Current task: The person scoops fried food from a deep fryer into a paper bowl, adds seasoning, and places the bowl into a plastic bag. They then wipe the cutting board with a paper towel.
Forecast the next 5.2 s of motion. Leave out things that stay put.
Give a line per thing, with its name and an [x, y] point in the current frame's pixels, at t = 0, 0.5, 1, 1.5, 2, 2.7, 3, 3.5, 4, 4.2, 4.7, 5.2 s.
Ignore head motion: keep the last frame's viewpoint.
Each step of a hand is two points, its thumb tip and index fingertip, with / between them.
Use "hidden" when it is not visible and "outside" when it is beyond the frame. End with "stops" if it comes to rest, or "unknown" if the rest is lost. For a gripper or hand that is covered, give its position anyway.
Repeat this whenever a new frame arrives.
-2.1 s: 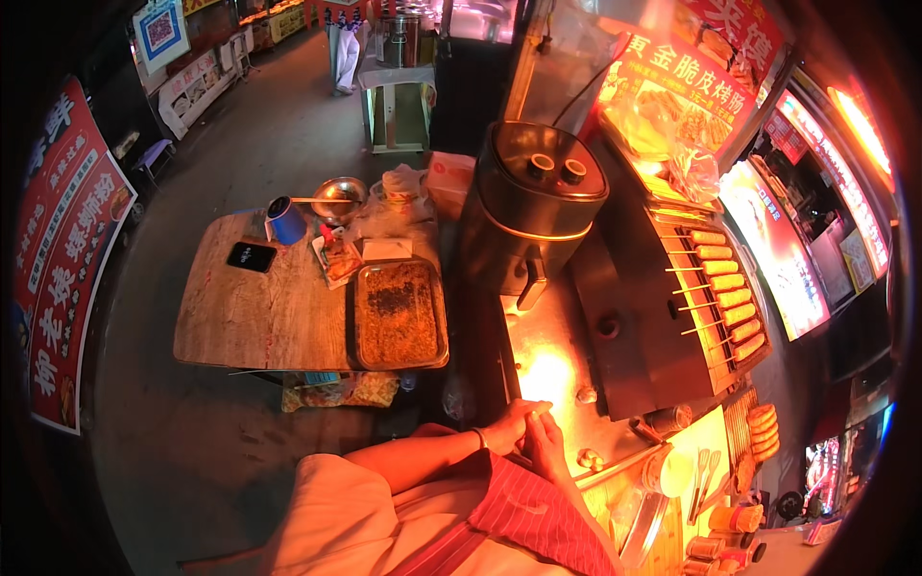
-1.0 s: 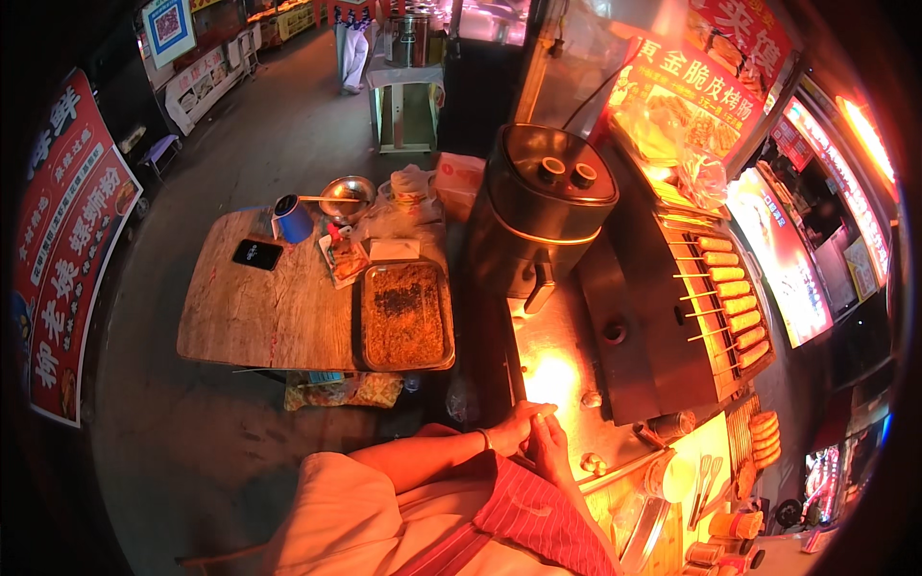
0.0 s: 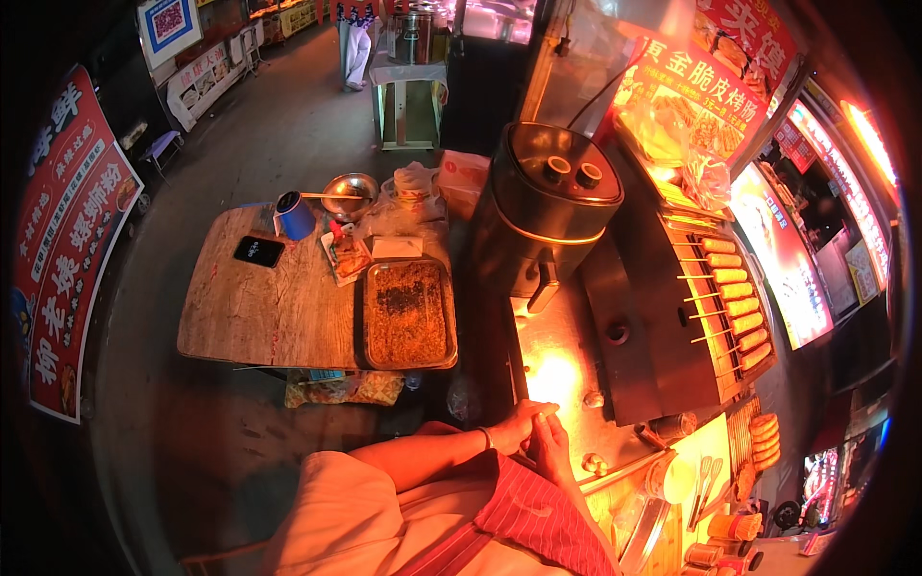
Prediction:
left hand: [555, 405]/[553, 426] [553, 406]/[548, 425] [549, 409]/[543, 425] [546, 410]/[540, 425] [558, 421]/[551, 432] [577, 434]/[567, 448] [570, 428]/[562, 443] [546, 414]/[541, 430] [545, 412]/[539, 423] [559, 420]/[553, 431] [583, 449]/[577, 463] [583, 456]/[578, 466]
right hand: [539, 417]/[529, 418] [537, 416]/[526, 420] [527, 418]/[518, 417] [532, 417]/[520, 423] [543, 425]/[530, 433] [560, 439]/[547, 444] [557, 434]/[542, 440] [531, 423]/[520, 426] [534, 419]/[516, 423] [555, 432]/[536, 430] [566, 449]/[547, 462] [575, 456]/[558, 449]

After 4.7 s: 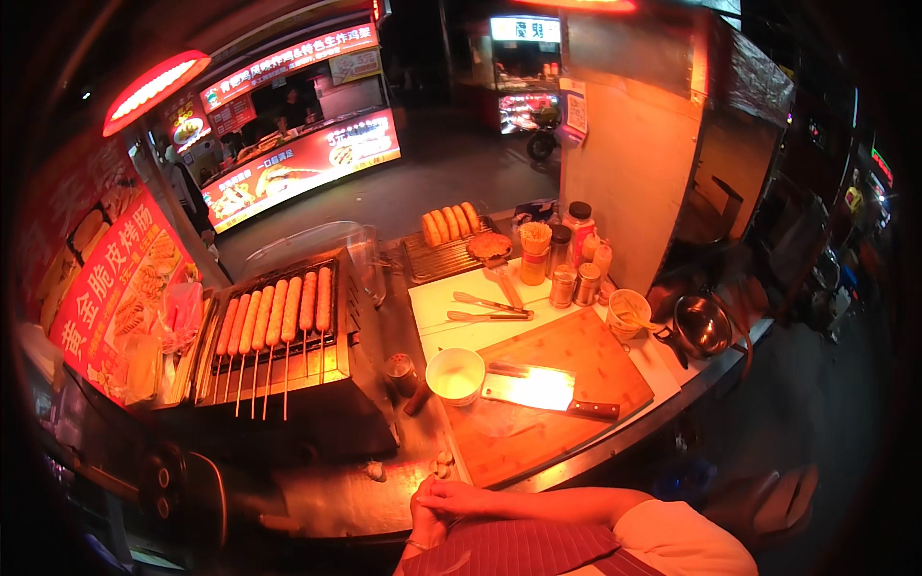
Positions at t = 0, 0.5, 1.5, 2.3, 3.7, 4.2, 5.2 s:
left hand: [425, 478]/[439, 481] [432, 476]/[443, 480] [431, 483]/[442, 490] [426, 478]/[442, 490] [412, 483]/[423, 489] [417, 482]/[431, 487] [396, 504]/[412, 507]
right hand: [420, 502]/[440, 510] [422, 500]/[422, 507] [420, 506]/[423, 510] [415, 503]/[425, 511] [409, 507]/[422, 513] [416, 504]/[429, 511] [398, 523]/[411, 528]

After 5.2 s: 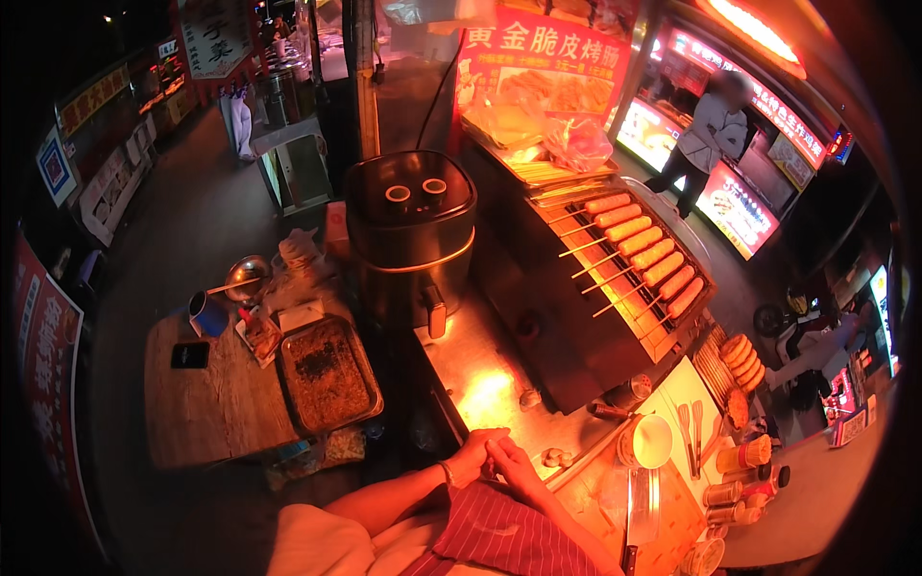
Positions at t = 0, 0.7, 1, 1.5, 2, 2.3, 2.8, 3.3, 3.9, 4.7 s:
black air fryer basket: [425, 292] [425, 292] [425, 292] [425, 292] [425, 292] [425, 292] [436, 285] [440, 336] [537, 460] [678, 564]
right hand: [490, 442]/[485, 455] [488, 442]/[481, 456] [487, 442]/[481, 455] [488, 441]/[483, 457] [490, 441]/[483, 454] [489, 436]/[481, 445] [414, 310]/[435, 304] [447, 397]/[456, 391] [515, 538]/[528, 524] outside

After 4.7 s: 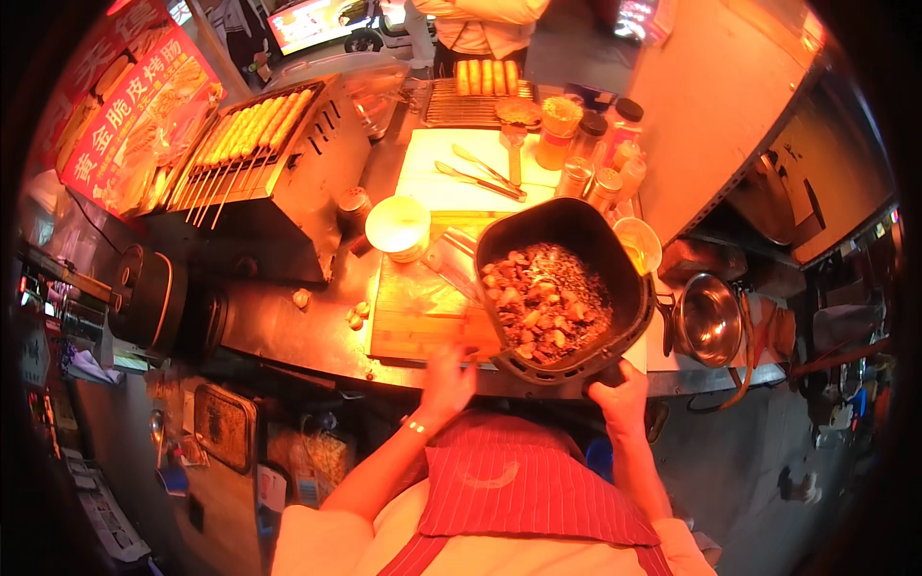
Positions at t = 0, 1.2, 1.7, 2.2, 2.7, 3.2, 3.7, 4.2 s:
black air fryer basket: [562, 294] [538, 306] [436, 330] [427, 303] stops
paper bowl: [399, 228] [408, 227] [407, 226] [405, 216] [353, 202] [318, 373] [353, 428] [382, 389]
metal tongs: [481, 173] [481, 173] [481, 173] [481, 173] [481, 173] [473, 155] [474, 261] [475, 295]
left hand: [473, 362]/[471, 349] [419, 263]/[420, 245] [337, 343]/[335, 333] [372, 232]/[369, 240] [329, 214]/[335, 219] [288, 373]/[304, 349] [322, 423]/[332, 402] [358, 396]/[357, 383]
right hand: [593, 384]/[596, 365] [581, 396]/[587, 378] [526, 376]/[521, 350] [517, 331]/[520, 309] [505, 196]/[514, 181] [499, 183]/[510, 169] [502, 263]/[514, 245] [500, 281]/[519, 261]

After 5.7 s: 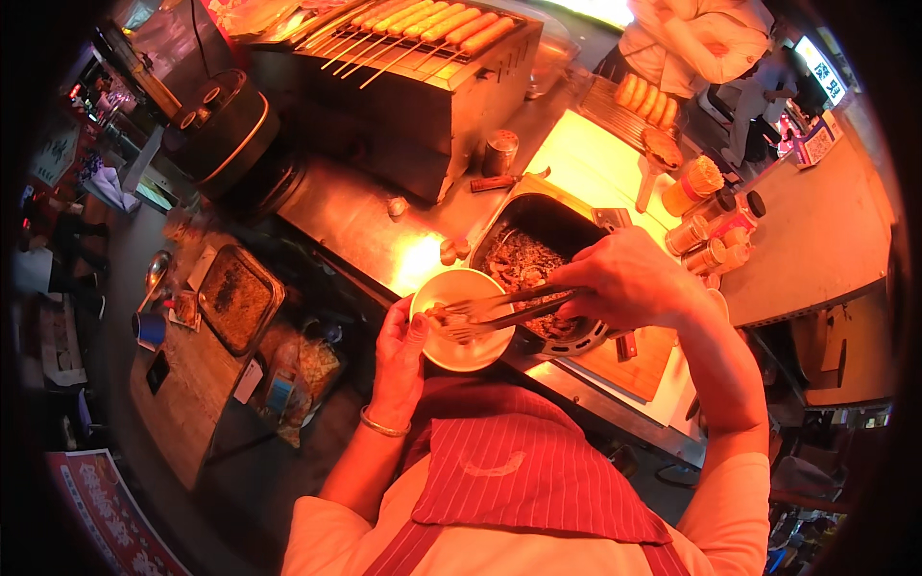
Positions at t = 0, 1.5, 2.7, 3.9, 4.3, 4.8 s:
metal tongs: [501, 310] [526, 289] [495, 318] [525, 287] [544, 270] [546, 269]
right hand: [576, 308]/[579, 285] [564, 286]/[572, 287] [548, 325]/[556, 305] [560, 286]/[564, 284] [591, 276]/[590, 275] [607, 284]/[609, 262]

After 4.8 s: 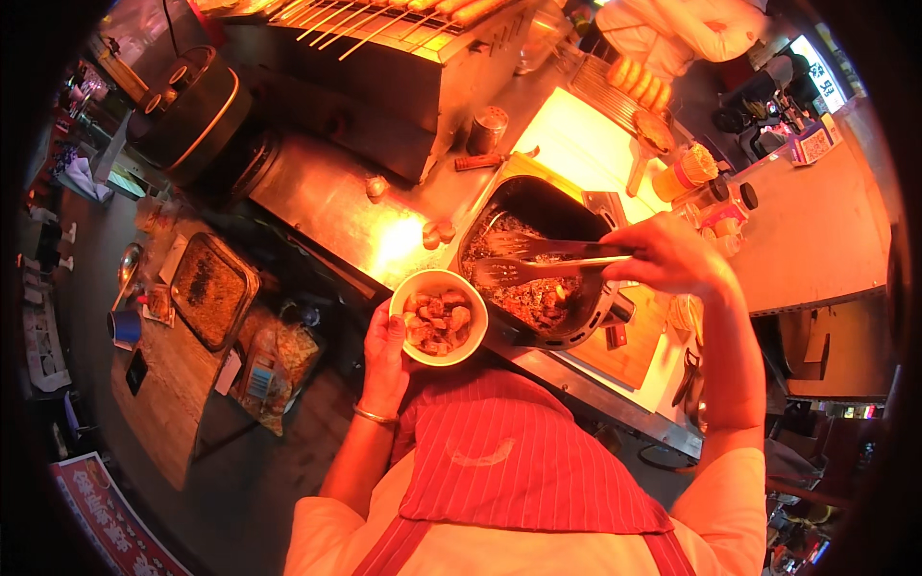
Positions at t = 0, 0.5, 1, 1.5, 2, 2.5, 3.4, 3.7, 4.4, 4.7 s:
metal tongs: [547, 261] [585, 289] [567, 302] [586, 276] [518, 278] [566, 295] [515, 281] [539, 268] [575, 287] [526, 284]
right hand: [611, 280]/[612, 256] [619, 285]/[629, 271] [600, 293]/[614, 281] [634, 279]/[631, 264] [588, 286]/[587, 260] [598, 291]/[633, 287] [549, 290]/[566, 291] [585, 285]/[596, 290] [607, 305]/[634, 307] [563, 298]/[591, 304]

